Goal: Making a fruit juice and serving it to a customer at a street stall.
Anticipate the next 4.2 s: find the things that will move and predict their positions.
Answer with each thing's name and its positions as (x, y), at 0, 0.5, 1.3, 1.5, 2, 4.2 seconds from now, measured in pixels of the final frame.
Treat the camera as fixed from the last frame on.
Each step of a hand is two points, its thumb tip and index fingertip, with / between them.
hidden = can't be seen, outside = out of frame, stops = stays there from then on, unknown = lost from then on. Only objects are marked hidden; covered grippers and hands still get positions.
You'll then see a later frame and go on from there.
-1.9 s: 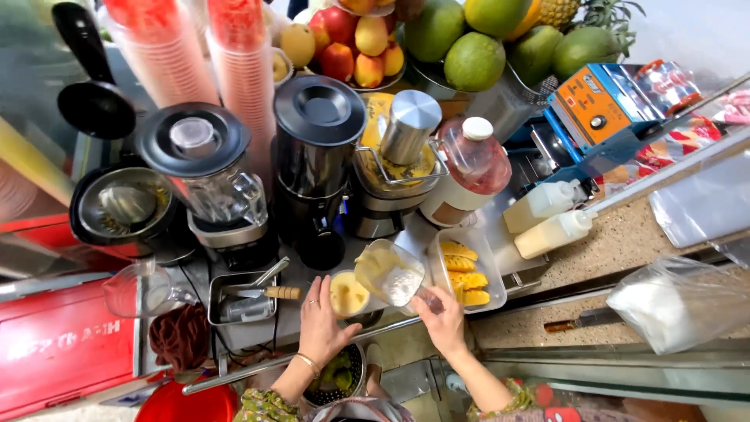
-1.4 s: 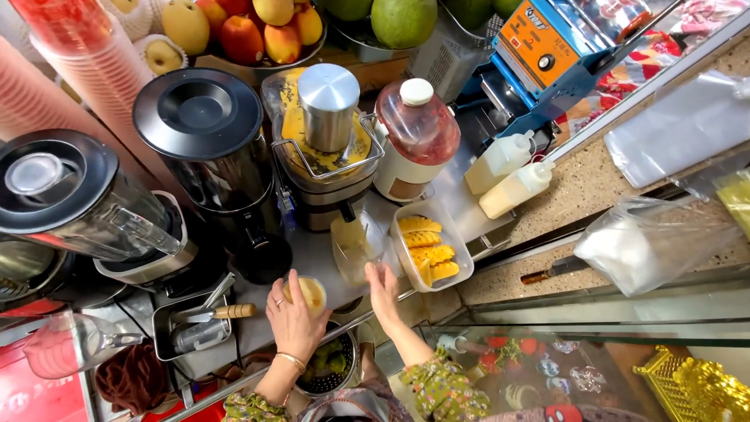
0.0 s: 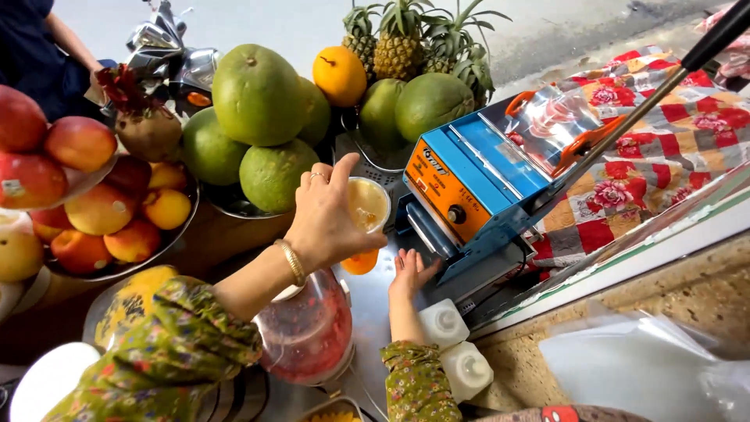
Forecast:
plastic cup of yellow juice: (363, 217) (424, 197) (416, 243) stops
metal sliding tray of the cup sealer: (427, 232) (403, 261) (391, 253) (402, 250) (437, 231) (436, 240)
black-handled lever of the cup sealer: (668, 82) (668, 82) (668, 82) (668, 82) (668, 82) (695, 122)
left hand: (379, 242)/(355, 156) (436, 216)/(418, 151) (427, 282)/(411, 218) (411, 298)/(385, 234) (356, 326)/(320, 286) (345, 332)/(303, 298)
right hand: (405, 253)/(433, 256) (387, 301)/(383, 301) (381, 309)/(372, 311) (391, 294)/(381, 285) (438, 251)/(438, 247) outside

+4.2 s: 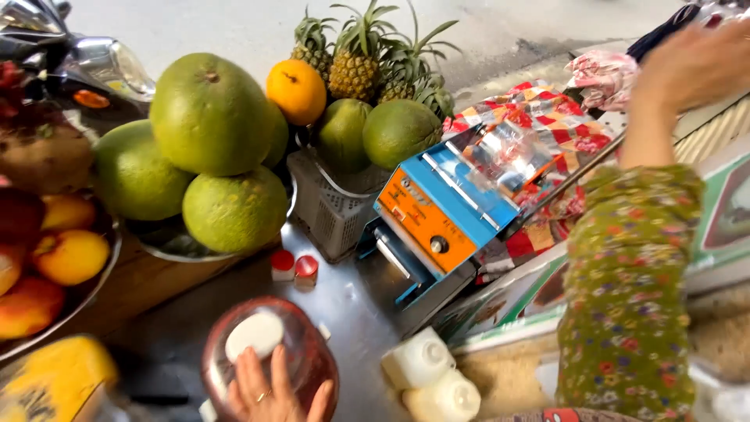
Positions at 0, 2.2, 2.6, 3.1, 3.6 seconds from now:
plastic cup of yellow juice: (389, 268) (389, 268) (389, 268) (389, 268) (411, 265)
metal sliding tray of the cup sealer: (396, 256) (396, 256) (402, 262) (403, 253) (379, 277)
black-handled lever of the cup sealer: (609, 150) (595, 166) (654, 142) stops
left hand: (326, 380)/(276, 350) outside outside/(253, 417) (367, 368)/(340, 320) (419, 297)/(397, 237)
right hand: (693, 35)/(714, 22) (594, 116)/(678, 107) (382, 258)/(376, 261) (385, 287)/(393, 282) (362, 334)/(348, 336)

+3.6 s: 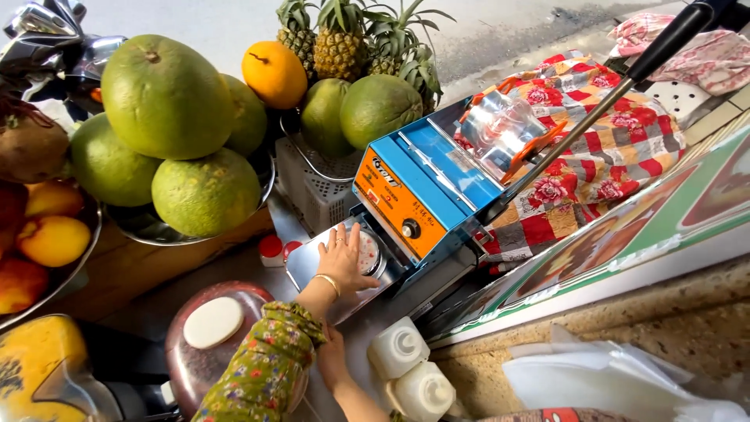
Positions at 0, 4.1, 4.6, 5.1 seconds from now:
plastic cup of yellow juice: (364, 252) outside outside outside
metal sliding tray of the cup sealer: (342, 265) outside outside hidden

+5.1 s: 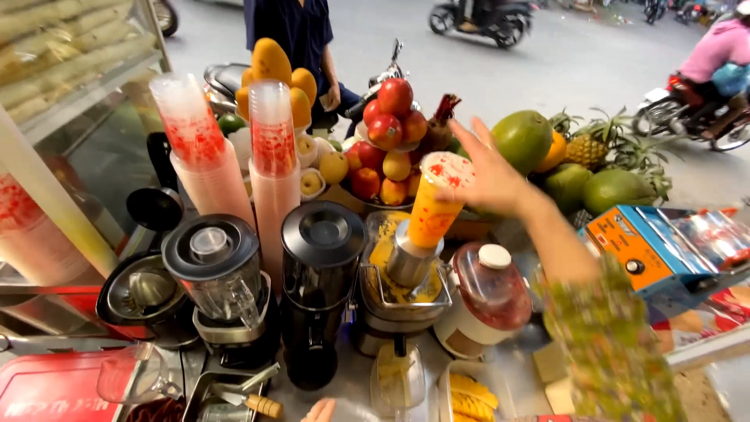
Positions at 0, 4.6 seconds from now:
right hand: (444, 195)/(464, 124) (288, 321)/(284, 310)

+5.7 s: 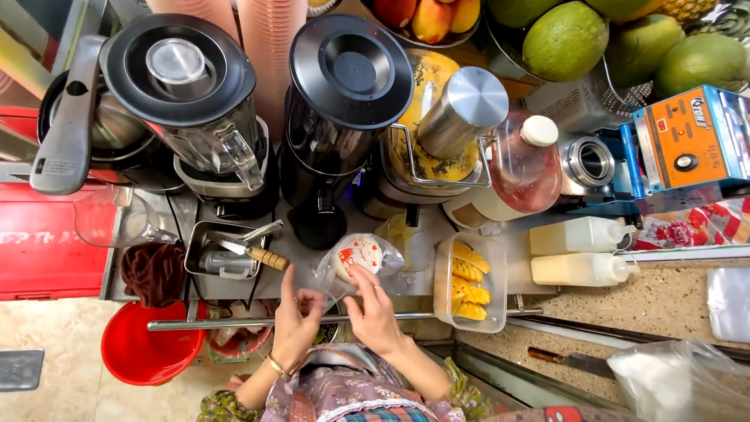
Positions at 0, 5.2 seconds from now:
plastic cup of yellow juice: (357, 258) outside
clear plastic carry bag: (352, 265) outside
left hand: (315, 300)/(301, 270) (281, 294)/(285, 280)

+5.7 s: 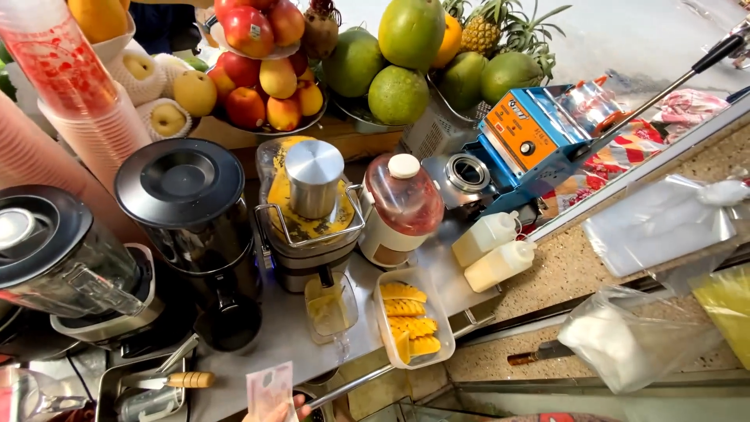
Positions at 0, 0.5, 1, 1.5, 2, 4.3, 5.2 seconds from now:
pink banknote: (271, 390) (284, 383) (328, 308) (276, 302) (243, 302) hidden (206, 257)
wad of banknotes: hidden hidden (326, 362) (297, 343) (253, 347) hidden (235, 285)
left hand: (282, 396)/(279, 374) (281, 379)/(281, 358) (303, 314)/(348, 320) (284, 313)/(294, 301) (239, 310)/(260, 285) unknown

